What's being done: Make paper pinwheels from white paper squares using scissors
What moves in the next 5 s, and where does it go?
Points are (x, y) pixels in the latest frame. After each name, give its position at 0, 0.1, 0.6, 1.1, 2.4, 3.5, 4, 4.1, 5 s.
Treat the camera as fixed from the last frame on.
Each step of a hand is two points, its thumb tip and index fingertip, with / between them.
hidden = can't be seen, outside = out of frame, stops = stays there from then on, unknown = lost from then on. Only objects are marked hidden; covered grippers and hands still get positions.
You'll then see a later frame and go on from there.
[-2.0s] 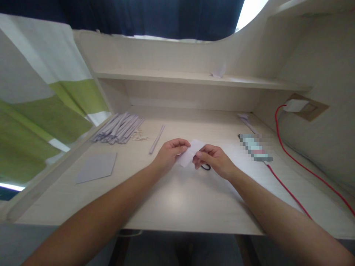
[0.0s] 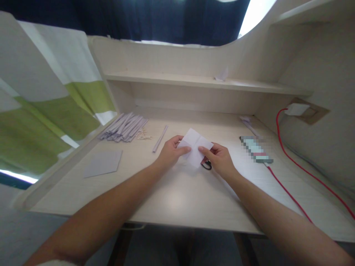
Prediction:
small creased white paper square: (195, 146) (195, 146) (196, 147) (196, 150) (196, 153) (196, 158) stops
left hand: (193, 148)/(189, 142) (193, 148)/(189, 142) (194, 148)/(192, 147) (193, 151)/(193, 145) (184, 152)/(193, 149) (195, 153)/(192, 153) stops
right hand: (198, 147)/(200, 151) (199, 147)/(200, 151) (197, 151)/(197, 150) (198, 152)/(197, 150) (209, 142)/(200, 145) (196, 154)/(197, 155) stops

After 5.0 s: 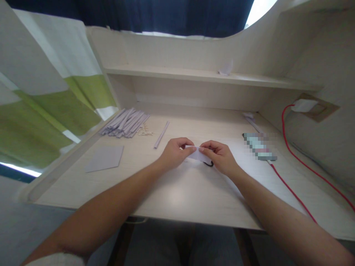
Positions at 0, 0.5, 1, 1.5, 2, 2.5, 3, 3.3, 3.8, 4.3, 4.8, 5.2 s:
small creased white paper square: (197, 154) (197, 153) (200, 149) (195, 155) (197, 152) (200, 147) (198, 147) (197, 147) (199, 148) (201, 139) (189, 133) (193, 114)
left hand: (195, 148)/(195, 150) (194, 146)/(193, 149) (189, 143)/(193, 137) (190, 145)/(190, 148) (190, 146)/(188, 148) (186, 140)/(190, 136) (189, 142)/(188, 147) (190, 142)/(186, 148) (193, 147)/(186, 153) (195, 144)/(191, 149) (187, 137)/(184, 137) (189, 118)/(188, 117)
right hand: (200, 149)/(199, 152) (200, 148)/(199, 149) (205, 145)/(204, 143) (204, 148)/(202, 147) (206, 146)/(205, 145) (207, 144)/(207, 147) (213, 135)/(204, 147) (199, 150)/(201, 151) (199, 153)/(200, 153) (202, 145)/(203, 146) (203, 152)/(207, 152) (210, 159)/(211, 155)

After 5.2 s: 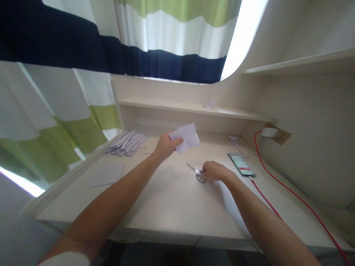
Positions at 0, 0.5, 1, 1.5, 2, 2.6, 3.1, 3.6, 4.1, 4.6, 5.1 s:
small creased white paper square: (186, 137) (190, 126) (185, 120) (175, 114) (179, 116) (189, 128) (189, 128) (188, 128) (188, 128) (193, 128) (195, 123)
black-handled scissors: (197, 172) (197, 162) (195, 149) (193, 129) (203, 141) (197, 170) (195, 171) (196, 171) (195, 171) (196, 166) (196, 166)
left hand: (183, 140)/(182, 140) (188, 128)/(187, 128) (182, 121)/(182, 121) (172, 115)/(172, 114) (176, 118)/(177, 117) (184, 127)/(184, 130) (184, 127)/(184, 130) (184, 127)/(184, 130) (184, 127)/(184, 129) (189, 127)/(188, 130) (194, 124)/(192, 131)
right hand: (201, 176)/(203, 173) (195, 167)/(196, 167) (196, 153)/(196, 161) (191, 144)/(194, 147) (198, 150)/(205, 151) (201, 177)/(202, 174) (202, 177)/(202, 176) (203, 176)/(202, 177) (203, 176)/(202, 176) (209, 130)/(206, 132) (203, 127)/(205, 124)

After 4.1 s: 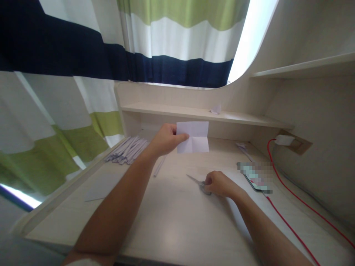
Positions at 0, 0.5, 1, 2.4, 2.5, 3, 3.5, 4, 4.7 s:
small creased white paper square: (192, 137) (198, 138) (200, 134) (216, 135) (221, 134) (225, 131) (226, 144) (223, 144) (221, 147)
left hand: (188, 136)/(188, 138) (193, 137)/(192, 140) (199, 135)/(197, 142) (209, 142)/(208, 147) (214, 141)/(213, 147) (216, 141)/(217, 145) (216, 147)/(212, 153) (211, 147)/(212, 152) (210, 148)/(204, 154)
right hand: (208, 190)/(207, 190) (216, 140)/(212, 142) (210, 138)/(212, 135) (216, 137)/(212, 138) (216, 137)/(212, 145) (221, 134)/(216, 142) (226, 132)/(225, 137) (231, 130)/(230, 132) (228, 133)/(226, 137)

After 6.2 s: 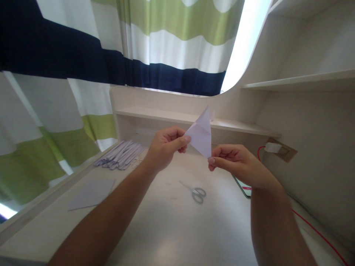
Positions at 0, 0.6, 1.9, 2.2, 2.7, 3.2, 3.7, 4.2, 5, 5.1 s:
small creased white paper square: (201, 134) (207, 145) (209, 155) (209, 154) (204, 144) (198, 158) (185, 185) (187, 185) (186, 182) (186, 182)
left hand: (192, 138)/(187, 145) (201, 148)/(195, 154) (200, 156)/(194, 160) (199, 155)/(194, 159) (196, 146)/(191, 152) (194, 163)/(191, 163) (184, 184)/(183, 182) (184, 184)/(182, 183) (183, 182)/(180, 180) (183, 182)/(180, 179)
right hand: (208, 161)/(211, 166) (214, 144)/(212, 147) (219, 138)/(217, 141) (217, 140)/(214, 144) (208, 152)/(205, 158) (201, 163)/(203, 169) (188, 185)/(190, 188) (191, 184)/(192, 184) (191, 182)/(193, 181) (192, 182)/(193, 181)

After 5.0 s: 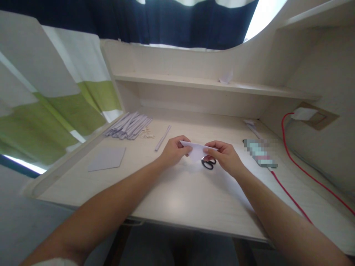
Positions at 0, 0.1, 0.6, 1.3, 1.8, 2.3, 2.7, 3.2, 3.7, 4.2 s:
small creased white paper square: (197, 149) (197, 149) (198, 151) (195, 162) (198, 159) (196, 162) (198, 155) (192, 159) (197, 157) (194, 153)
left hand: (193, 150)/(191, 148) (193, 149)/(190, 147) (193, 151)/(192, 147) (193, 151)/(190, 155) (187, 149)/(191, 144) (191, 150)/(189, 154) (191, 150)/(188, 154) (189, 150)/(186, 157) (189, 151)/(187, 158) (190, 154)/(190, 154)
right hand: (203, 149)/(204, 149) (203, 149)/(204, 149) (204, 151)/(205, 150) (198, 158)/(199, 160) (201, 155)/(202, 158) (198, 157)/(199, 159) (200, 152)/(199, 154) (197, 155)/(197, 150) (202, 152)/(202, 153) (197, 155)/(199, 152)

